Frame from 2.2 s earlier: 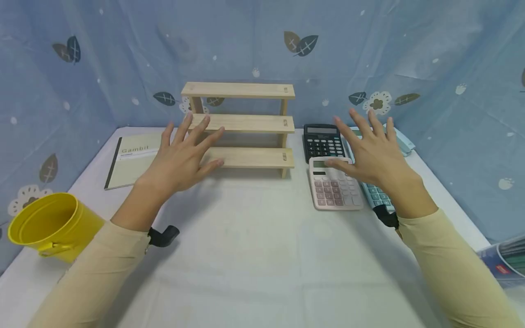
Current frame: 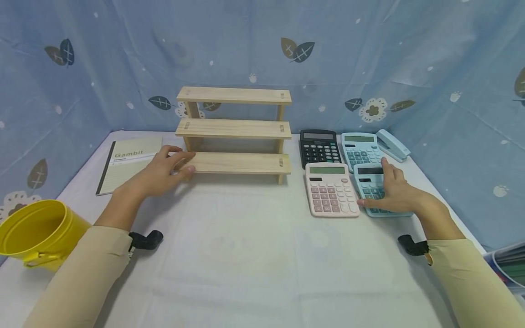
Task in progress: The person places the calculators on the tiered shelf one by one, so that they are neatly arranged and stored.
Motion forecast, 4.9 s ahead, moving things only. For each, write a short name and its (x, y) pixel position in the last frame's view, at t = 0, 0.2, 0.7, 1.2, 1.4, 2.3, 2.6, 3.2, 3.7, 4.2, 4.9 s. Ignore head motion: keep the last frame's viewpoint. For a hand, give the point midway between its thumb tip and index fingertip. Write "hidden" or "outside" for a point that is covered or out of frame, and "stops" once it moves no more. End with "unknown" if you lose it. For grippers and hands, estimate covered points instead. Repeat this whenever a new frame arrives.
light blue calculator: (382, 190) (381, 189) (377, 186) (379, 175) (375, 168) (331, 140) (315, 131) (286, 111) (266, 100) (250, 93) (232, 84)
left hand: (195, 161) (193, 158) (190, 158) (188, 157) (190, 157) (189, 158) (189, 158) (188, 159) stops
right hand: (376, 182) (377, 183) (381, 180) (383, 169) (380, 162) (335, 134) (320, 125) (289, 106) (270, 96) (253, 88) (236, 77)

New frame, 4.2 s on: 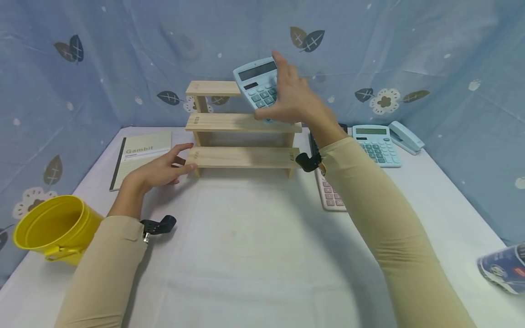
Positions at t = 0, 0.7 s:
light blue calculator: (262, 86) (244, 77)
right hand: (264, 81) (246, 71)

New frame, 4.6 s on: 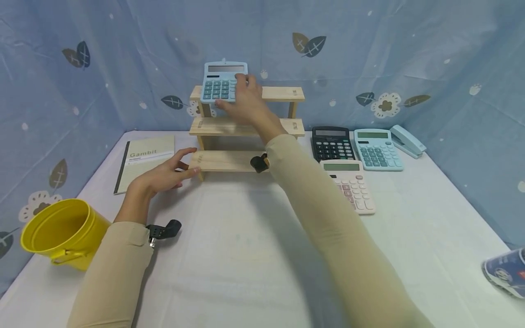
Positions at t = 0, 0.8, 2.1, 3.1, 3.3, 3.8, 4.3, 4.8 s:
right hand: (227, 85) (260, 102) (325, 147) (344, 168) (344, 172) (336, 181) (346, 183) (352, 176)

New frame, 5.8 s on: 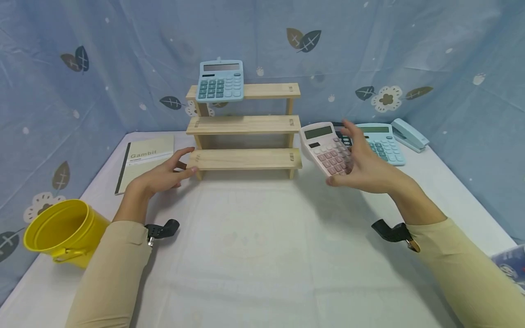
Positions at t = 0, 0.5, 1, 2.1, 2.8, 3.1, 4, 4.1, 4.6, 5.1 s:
pink calculator: (328, 150) (312, 127) (297, 106) (273, 85) (267, 83) stops
right hand: (337, 149) (321, 126) (304, 106) (270, 85) (266, 86) (263, 87) (263, 80) (266, 79) (287, 91) (310, 103)

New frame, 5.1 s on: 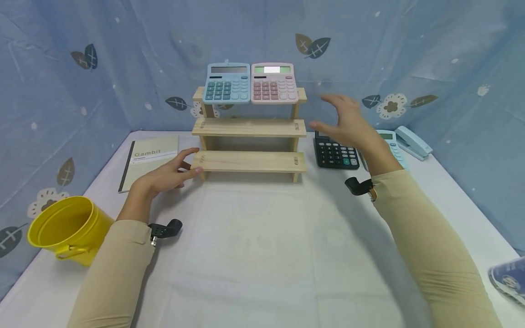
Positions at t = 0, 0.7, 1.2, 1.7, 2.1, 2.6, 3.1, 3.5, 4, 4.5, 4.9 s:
light blue calculator: (383, 150) (383, 150) (383, 150) (383, 150) (383, 150) (381, 150) (379, 149) (378, 139) (370, 134) (357, 133) (339, 135)
right hand: (317, 108) (347, 130) (361, 138) (371, 144) (375, 145) (378, 150) (382, 144) (383, 136) (374, 132) (363, 133) (348, 136)

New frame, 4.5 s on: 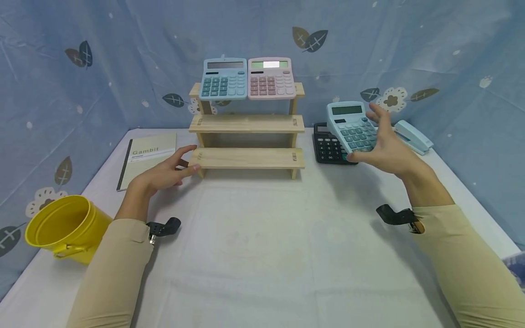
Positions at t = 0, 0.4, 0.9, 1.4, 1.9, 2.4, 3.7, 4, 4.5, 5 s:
light blue calculator: (354, 128) (336, 130) (319, 130) (300, 132) (280, 132) (265, 129) (233, 126) (231, 121) (226, 120) (222, 117)
right hand: (361, 128) (346, 132) (328, 130) (309, 130) (290, 130) (271, 127) (234, 134) (228, 129) (228, 127) (226, 124)

